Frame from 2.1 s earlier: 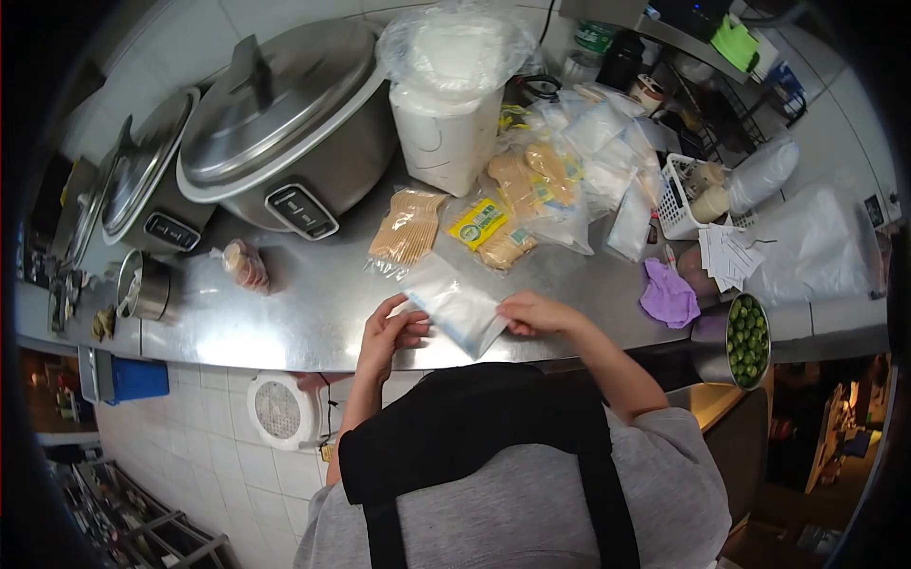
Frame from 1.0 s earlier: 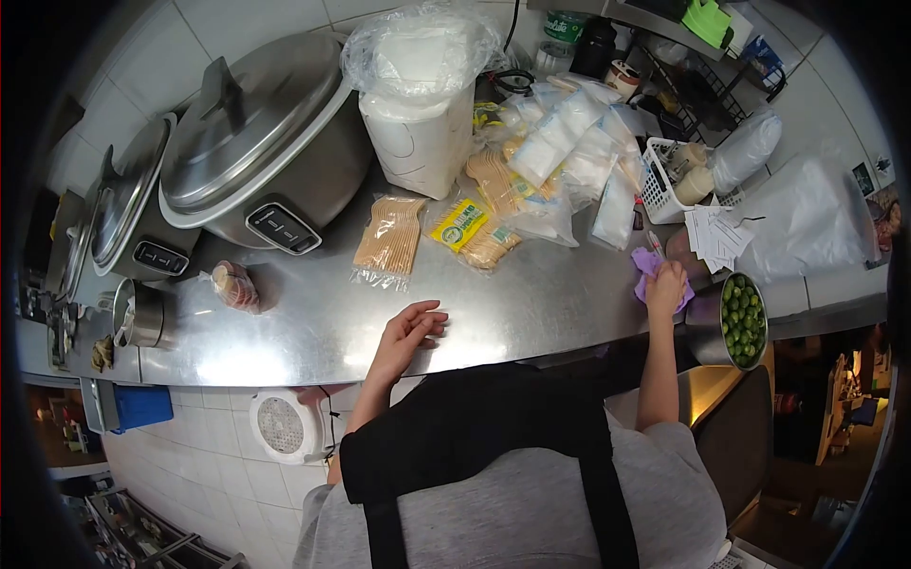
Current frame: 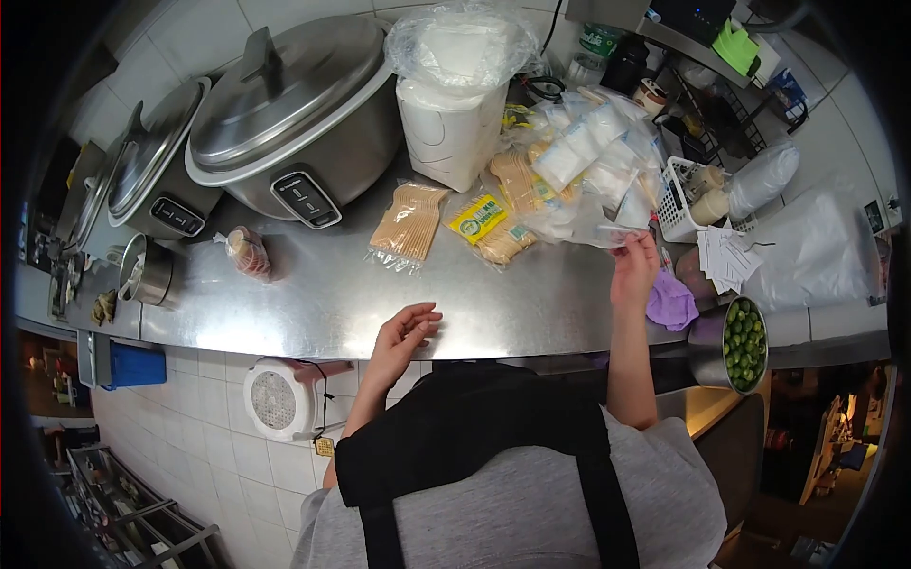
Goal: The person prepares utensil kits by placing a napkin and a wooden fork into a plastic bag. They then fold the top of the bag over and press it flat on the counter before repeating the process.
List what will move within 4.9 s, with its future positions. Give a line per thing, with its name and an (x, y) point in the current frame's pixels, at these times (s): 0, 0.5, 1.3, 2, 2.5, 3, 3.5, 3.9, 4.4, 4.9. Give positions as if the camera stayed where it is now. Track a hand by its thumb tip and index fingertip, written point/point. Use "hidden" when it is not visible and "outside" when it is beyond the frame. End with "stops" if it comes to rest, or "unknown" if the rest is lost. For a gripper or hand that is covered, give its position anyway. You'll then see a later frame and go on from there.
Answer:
clear plastic bag with blue print: (581, 222) (461, 287) (381, 325) (373, 308) (341, 291) (308, 310) (339, 276) (329, 275) (327, 282) (323, 288)
white paper napkin: hidden hidden hidden hidden hidden hidden hidden (456, 50) (450, 53) outside
left hand: (428, 324)/(434, 307) (431, 278)/(437, 276) (348, 295)/(342, 286) (348, 310)/(338, 314) (313, 284)/(318, 267) (350, 352)/(340, 308) (380, 338)/(380, 325) (374, 330)/(371, 315) (364, 341)/(361, 327) (354, 343)/(351, 326)
right hand: (631, 234)/(628, 234) (532, 247)/(523, 249) (405, 285)/(408, 288) (396, 280)/(415, 270) (364, 275)/(358, 265) (382, 295)/(380, 277) (531, 193)/(532, 191) (481, 38)/(478, 28) (474, 45)/(471, 41) (539, 23)/(559, 13)

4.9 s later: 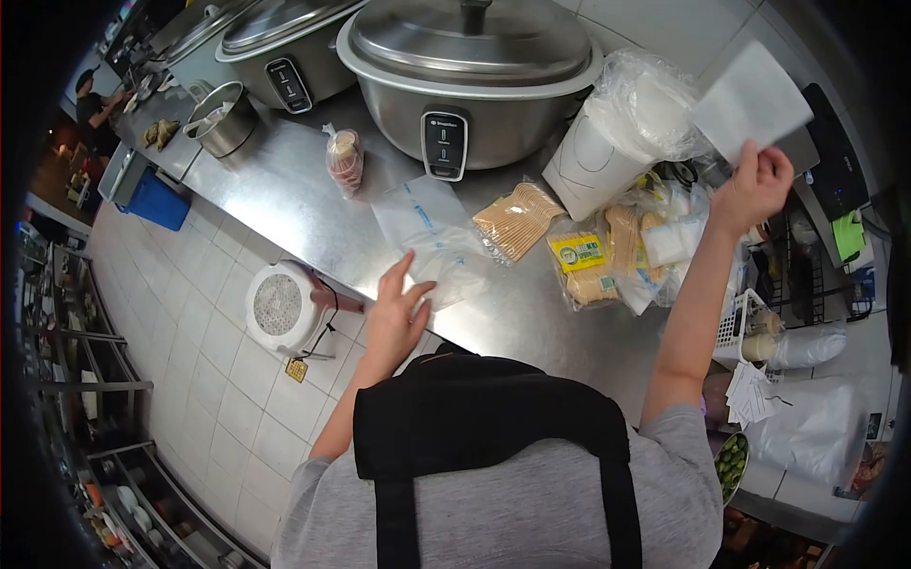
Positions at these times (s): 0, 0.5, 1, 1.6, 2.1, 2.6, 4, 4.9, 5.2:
clear plastic bag with blue print: (430, 239) (428, 234) (456, 259) (456, 273) (460, 274) (477, 279) (485, 277) stops
white paper napkin: (750, 102) (494, 309) (451, 270) (431, 272) (428, 264) (447, 275) (453, 260) stops
wooden fork: hidden hidden hidden hidden hidden hidden (445, 239) (444, 266) (450, 276)
wooden spoon: hidden hidden hidden hidden hidden hidden hidden (654, 270) (667, 292)
left hand: (426, 305)/(432, 288) (445, 279)/(462, 254) (492, 323)/(512, 300) (470, 343)/(498, 329) (426, 286)/(433, 270) (430, 283)/(432, 253) (450, 241)/(464, 239) (441, 257)/(463, 259) (446, 262)/(462, 254)
right hand: (745, 142)/(762, 144) (514, 321)/(500, 308) (478, 270)/(465, 259) (450, 271)/(440, 246) (457, 276)/(458, 250) (624, 315)/(622, 314) (543, 275)/(538, 276) (658, 280)/(660, 282) (691, 300)/(690, 300)

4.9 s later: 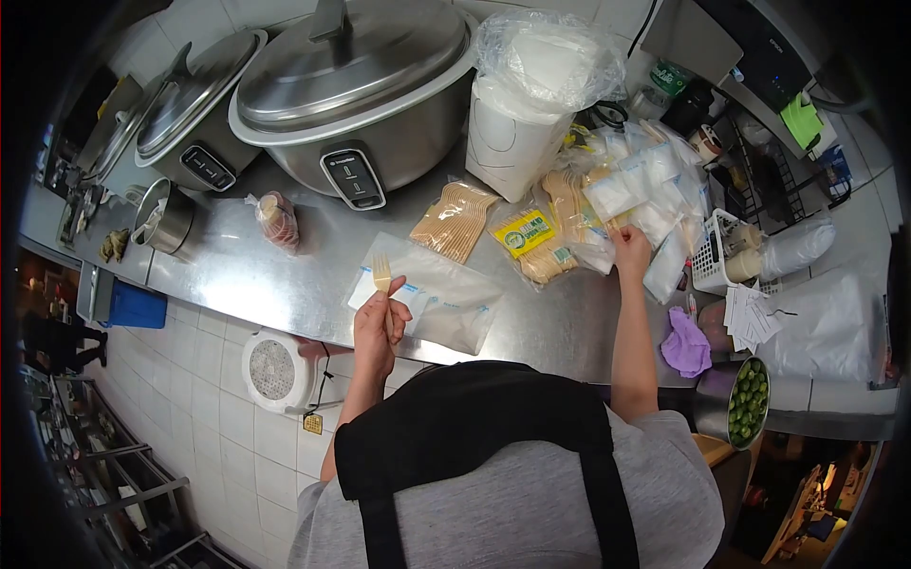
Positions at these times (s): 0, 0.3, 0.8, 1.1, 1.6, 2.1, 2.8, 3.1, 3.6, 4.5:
clear plastic bag with blue print: (430, 293) (430, 293) (430, 293) (430, 293) (430, 293) (430, 293) (410, 285) (410, 285) (424, 292) (406, 258)
wooden fork: (386, 296) (397, 302) (401, 301) (410, 316) (444, 295) (466, 288) (490, 316) (511, 308) (460, 292) hidden
wooden spoon: (609, 223) (628, 242) (621, 198) (641, 236) (441, 288) (460, 283) (487, 313) (508, 306) (455, 288) hidden
left hand: (380, 289)/(403, 282) (388, 292)/(402, 278) (395, 290)/(410, 272) (404, 289)/(410, 275) (417, 249)/(424, 235) (430, 269)/(405, 241) (478, 324)/(469, 292) (483, 312)/(478, 279) (469, 324)/(470, 294) (406, 222)/(399, 221)
right hand: (617, 232)/(620, 234) (655, 242)/(654, 242) (656, 189)/(646, 184) (664, 252)/(659, 248) (470, 323)/(457, 308) (500, 310)/(489, 304) (514, 326)/(507, 329) (536, 325)/(530, 326) (491, 303)/(486, 306) (462, 276)/(466, 270)

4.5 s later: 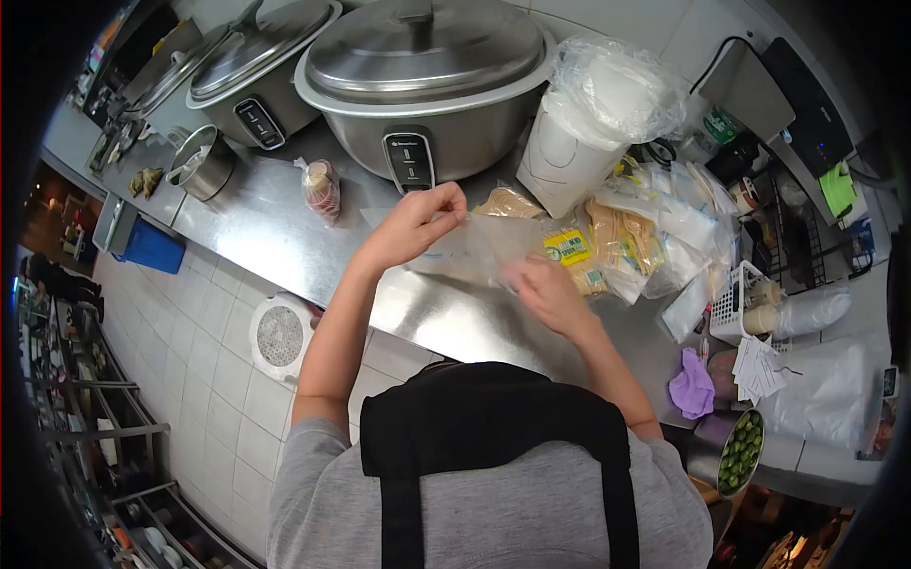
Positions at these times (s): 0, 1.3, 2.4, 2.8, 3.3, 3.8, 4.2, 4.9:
clear plastic bag with blue print: (453, 249) (454, 296) (459, 285) (457, 308) (441, 296) (439, 285) (436, 248) (422, 230)
white paper napkin: hidden (425, 298) (423, 289) (422, 305) (421, 331) (422, 322) (429, 293) (427, 273)
wooden fork: hidden hidden hidden hidden (443, 320) (442, 306) (452, 277) (447, 266)
wooden spoon: hidden hidden hidden hidden (439, 325) (438, 311) (450, 282) (446, 271)
left hand: (462, 214)/(454, 212) (396, 312)/(397, 315) (436, 301)/(444, 272) (436, 306)/(438, 304) (420, 319)/(423, 326) (415, 312)/(424, 314) (425, 288)/(436, 278) (408, 242)/(427, 242)
right hand: (505, 277)/(508, 272) (519, 278)/(522, 280) (518, 259)/(523, 262) (476, 305)/(479, 293) (504, 246)/(501, 241) (505, 225)/(496, 221) (441, 232)/(444, 231) (436, 210)/(438, 214)

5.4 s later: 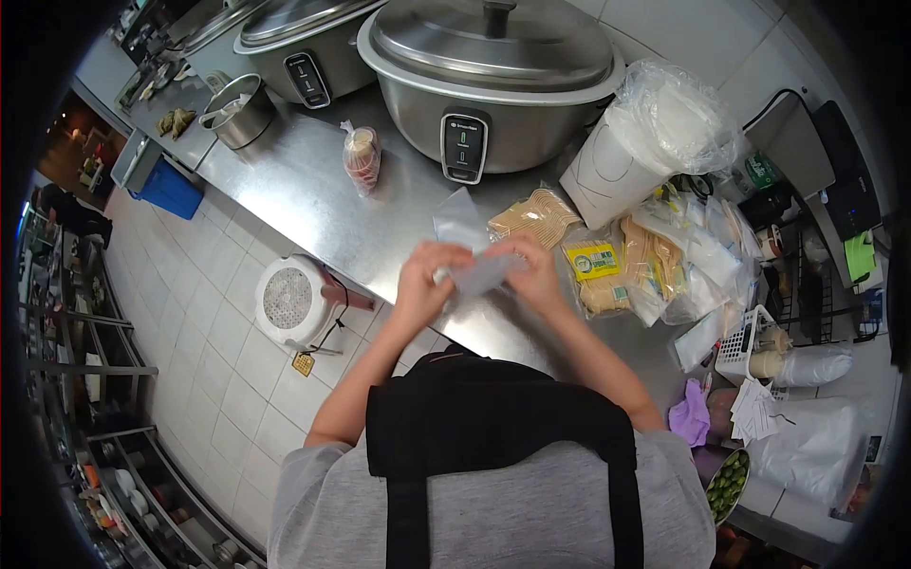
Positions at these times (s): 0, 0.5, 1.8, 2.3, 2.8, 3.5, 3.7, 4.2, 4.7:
clear plastic bag with blue print: (468, 249) (468, 274) (557, 283) (555, 285) (532, 304) (504, 278) (500, 282) (508, 284) (514, 278)
white paper napkin: (461, 225) (461, 258) (557, 299) (555, 305) (537, 329) (506, 301) (502, 305) (511, 307) (521, 300)
left hand: (452, 272)/(468, 257) (462, 298)/(456, 304) (517, 319)/(520, 289) (523, 311)/(527, 289) (524, 290)/(516, 308) (489, 260)/(494, 279) (482, 262)/(488, 280) (494, 264)/(495, 285) (504, 258)/(506, 285)
right hand: (496, 263)/(494, 253) (492, 296)/(493, 299) (564, 288)/(558, 284) (566, 289)/(559, 290) (559, 298)/(558, 311) (875, 243)/(870, 251) (877, 237)/(873, 240) (871, 262)/(865, 262) (801, 262)/(801, 251)

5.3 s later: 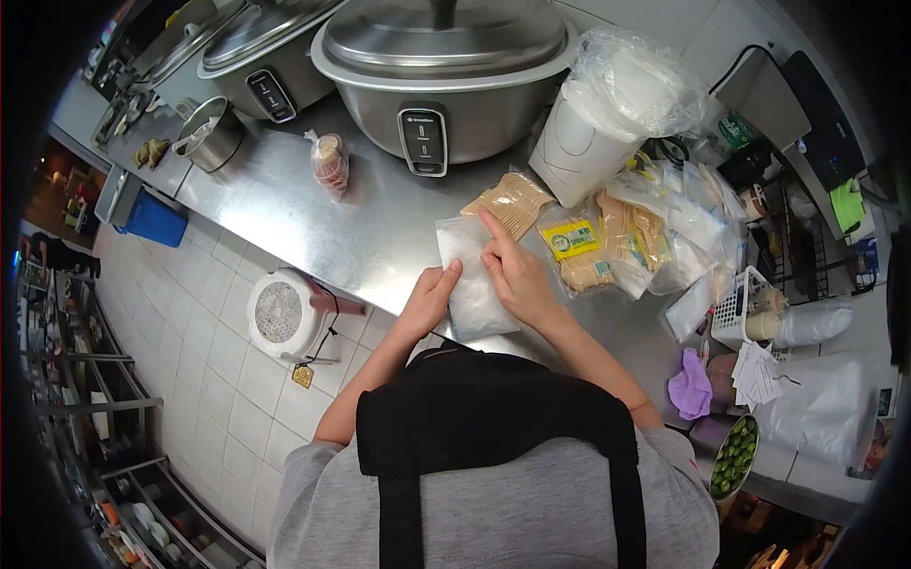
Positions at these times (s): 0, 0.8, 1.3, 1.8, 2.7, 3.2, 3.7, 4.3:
clear plastic bag with blue print: (474, 277) (470, 271) (494, 308) (711, 195) stops
white paper napkin: (480, 299) (480, 289) (507, 319) hidden hidden hidden hidden hidden
left hand: (457, 259)/(467, 288) (448, 255)/(466, 274) (482, 272)/(479, 258) (505, 279)/(507, 264) (493, 278)/(499, 267) (482, 270)/(491, 261) (469, 279)/(477, 272) (532, 294)/(541, 286)
right hand: (484, 259)/(487, 210) (496, 255)/(496, 241) (527, 334)/(521, 340) (699, 265)/(688, 258) (701, 347)/(716, 346) (715, 135)/(722, 125) (679, 289)/(681, 291) (629, 285)/(632, 283)

